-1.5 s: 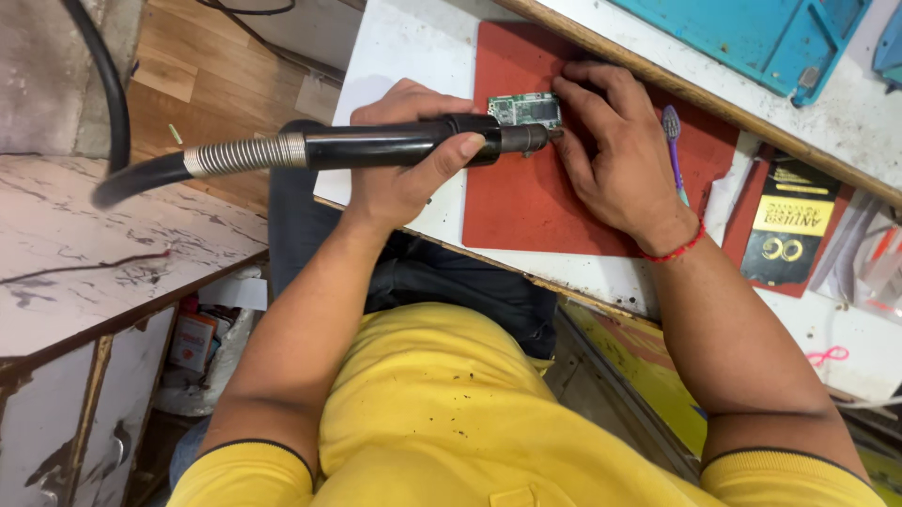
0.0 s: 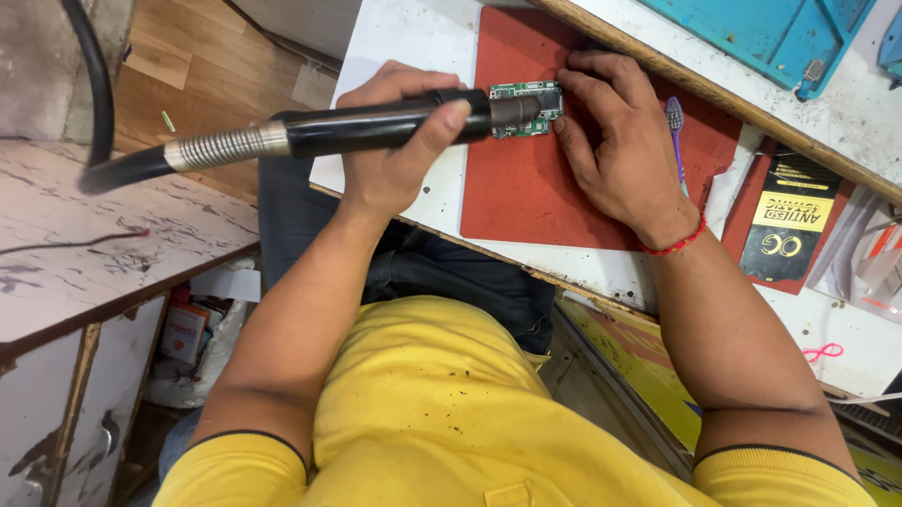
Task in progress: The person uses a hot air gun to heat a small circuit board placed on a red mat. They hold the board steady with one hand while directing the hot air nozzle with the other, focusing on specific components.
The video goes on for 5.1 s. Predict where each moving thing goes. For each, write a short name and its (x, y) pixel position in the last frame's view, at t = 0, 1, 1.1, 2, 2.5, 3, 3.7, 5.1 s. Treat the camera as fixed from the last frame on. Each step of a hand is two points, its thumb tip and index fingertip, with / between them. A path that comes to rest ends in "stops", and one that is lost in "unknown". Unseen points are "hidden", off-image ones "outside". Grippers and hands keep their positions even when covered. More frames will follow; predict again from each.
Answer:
black hot air gun: (359, 128) (361, 126) (349, 123) (357, 119) (357, 121) (389, 140) (376, 138) (370, 131)
left hand: (462, 112)/(454, 85) (452, 103)/(451, 84) (440, 93)/(438, 81) (448, 84)/(442, 72) (452, 104)/(448, 90) (484, 134)/(477, 109) (474, 123)/(463, 93) (467, 110)/(455, 88)
right hand: (562, 123)/(564, 75) (565, 121)/(563, 81) (564, 123)/(567, 88) (574, 126)/(574, 78) (577, 131)/(575, 80) (580, 133)/(582, 85) (573, 131)/(581, 81) (569, 131)/(571, 83)

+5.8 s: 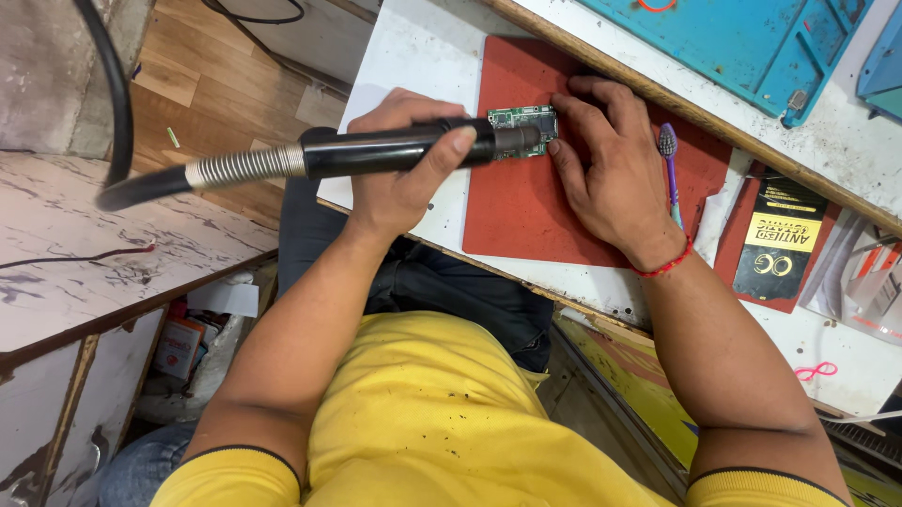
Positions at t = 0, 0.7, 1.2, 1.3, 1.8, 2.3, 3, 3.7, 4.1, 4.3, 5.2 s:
black hot air gun: (374, 152) (352, 140) (365, 150) (357, 143) (365, 146) (366, 160) (376, 155) (359, 146) (373, 156) (377, 160) (367, 147)
left hand: (467, 139)/(460, 118) (445, 113)/(439, 95) (464, 135)/(452, 113) (450, 111)/(434, 90) (466, 131)/(451, 104) (471, 152)/(455, 125) (478, 142)/(462, 117) (454, 121)/(444, 102) (467, 133)/(452, 113) (478, 159)/(471, 129) (466, 135)/(456, 111)

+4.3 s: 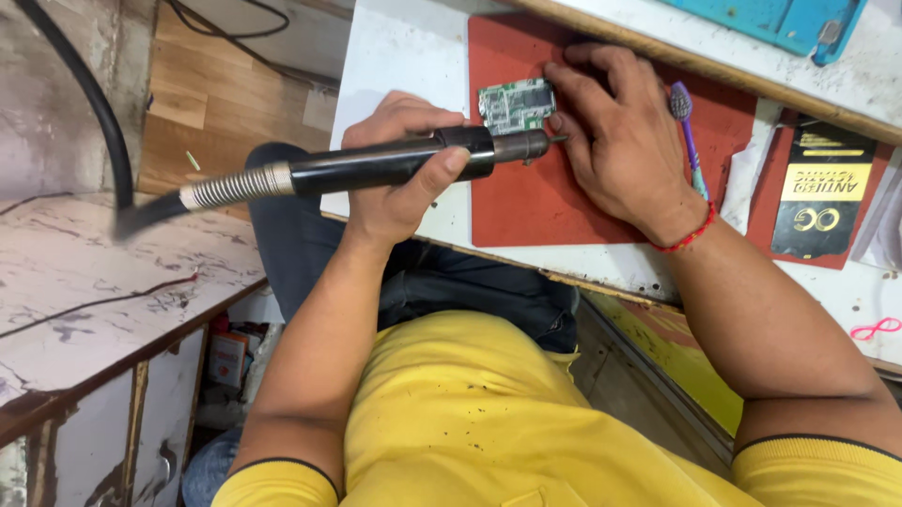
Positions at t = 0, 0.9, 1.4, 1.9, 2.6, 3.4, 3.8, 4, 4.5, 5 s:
black hot air gun: (366, 168) (355, 156) (350, 158) (343, 153) (330, 154) (359, 161) (348, 162) (336, 158) (354, 161) (343, 157)
left hand: (468, 152)/(459, 121) (453, 128)/(441, 104) (444, 116)/(431, 99) (421, 103)/(413, 88) (414, 111)/(411, 99) (446, 134)/(435, 115) (437, 133)/(431, 117) (414, 116)/(411, 102) (452, 137)/(442, 112) (438, 118)/(426, 101)

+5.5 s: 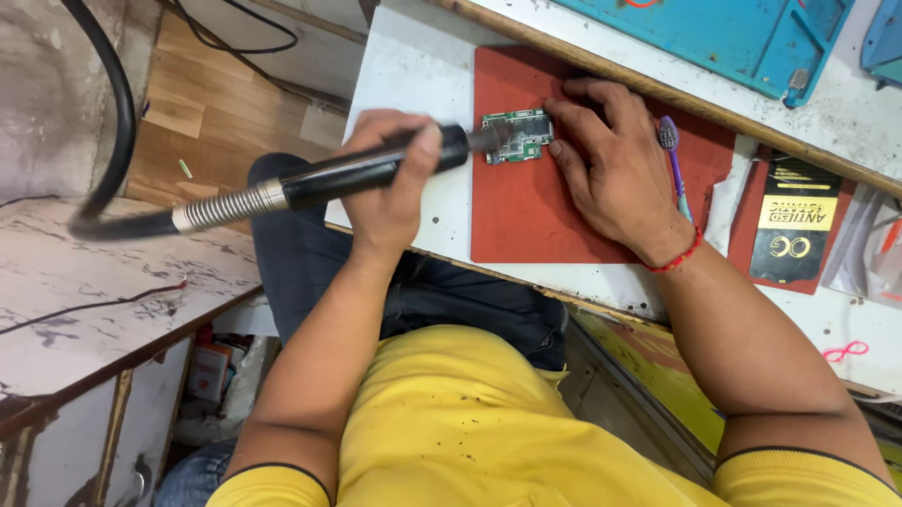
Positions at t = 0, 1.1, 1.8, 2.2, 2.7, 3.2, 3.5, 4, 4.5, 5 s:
black hot air gun: (350, 173) (357, 163) (336, 159) (339, 170) (357, 165) (360, 175) (333, 163) (348, 173) (353, 184) (338, 179)
left hand: (435, 135)/(425, 124) (439, 131)/(428, 113) (417, 126)/(417, 118) (426, 130)/(415, 117) (447, 137)/(436, 122) (452, 144)/(440, 126) (422, 126)/(416, 113) (440, 153)/(426, 126) (448, 163)/(435, 139) (418, 136)/(403, 119)
right hand: (555, 146)/(551, 103) (556, 145)/(550, 106) (549, 146)/(546, 107) (550, 143)/(545, 102) (558, 136)/(549, 85) (555, 134)/(555, 89) (558, 132)/(557, 90) (550, 142)/(547, 102) (552, 136)/(553, 97) (561, 138)/(565, 99)

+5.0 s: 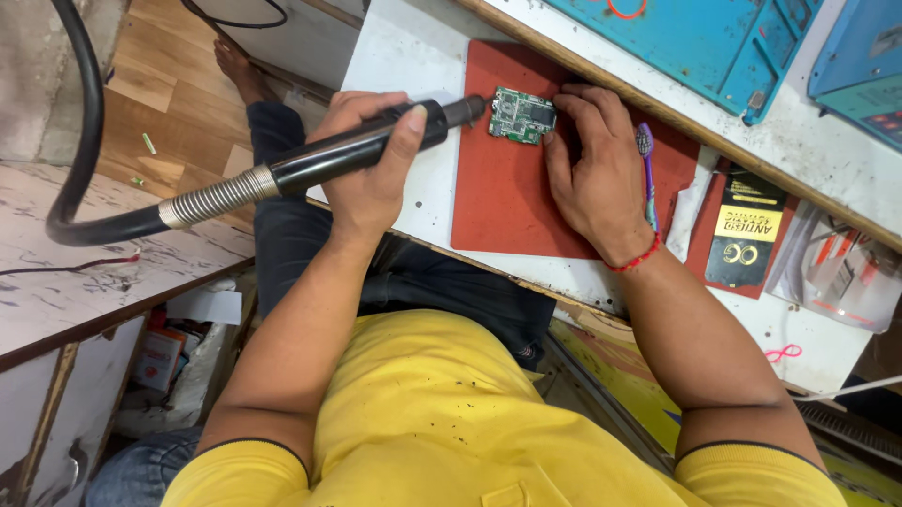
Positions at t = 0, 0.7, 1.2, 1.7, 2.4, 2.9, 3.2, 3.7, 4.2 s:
black hot air gun: (334, 156) (337, 152) (350, 146) (369, 157) (377, 158) (375, 151) (370, 152) (370, 162) (366, 164)
small green circuit board: (521, 117) (509, 135) stops
left hand: (418, 120)/(403, 104) (426, 123)/(412, 103) (448, 130)/(429, 104) (469, 162)/(451, 128) (477, 164)/(459, 127) (471, 150)/(448, 109) (467, 154)/(447, 119) (467, 172)/(455, 140) (465, 159)/(452, 134)
right hand: (551, 138)/(558, 100) (546, 140)/(552, 91) (541, 148)/(541, 105) (541, 148)/(541, 108) (542, 147)/(543, 106) (539, 146)/(541, 111) (539, 147)/(542, 113) (540, 154)/(540, 112) (545, 152)/(546, 110)

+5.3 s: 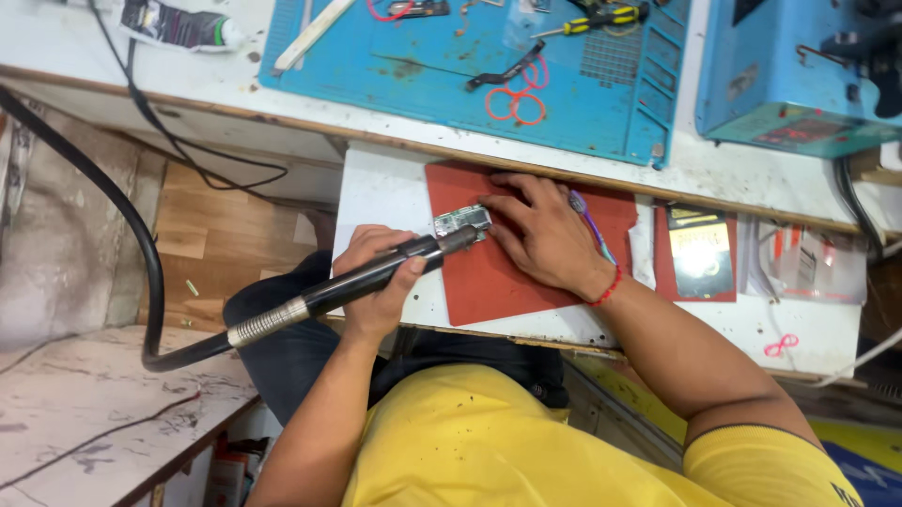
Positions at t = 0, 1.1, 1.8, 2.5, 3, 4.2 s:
left hand: (424, 261)/(413, 238) (437, 271)/(424, 249) (421, 262)/(406, 239) (416, 261)/(406, 236) (414, 258)/(405, 236) (410, 266)/(396, 248)
right hand: (492, 230)/(484, 198) (501, 236)/(494, 205) (501, 236)/(497, 206) (683, 158)/(684, 145) (676, 153)/(671, 147) (700, 61)/(691, 55)

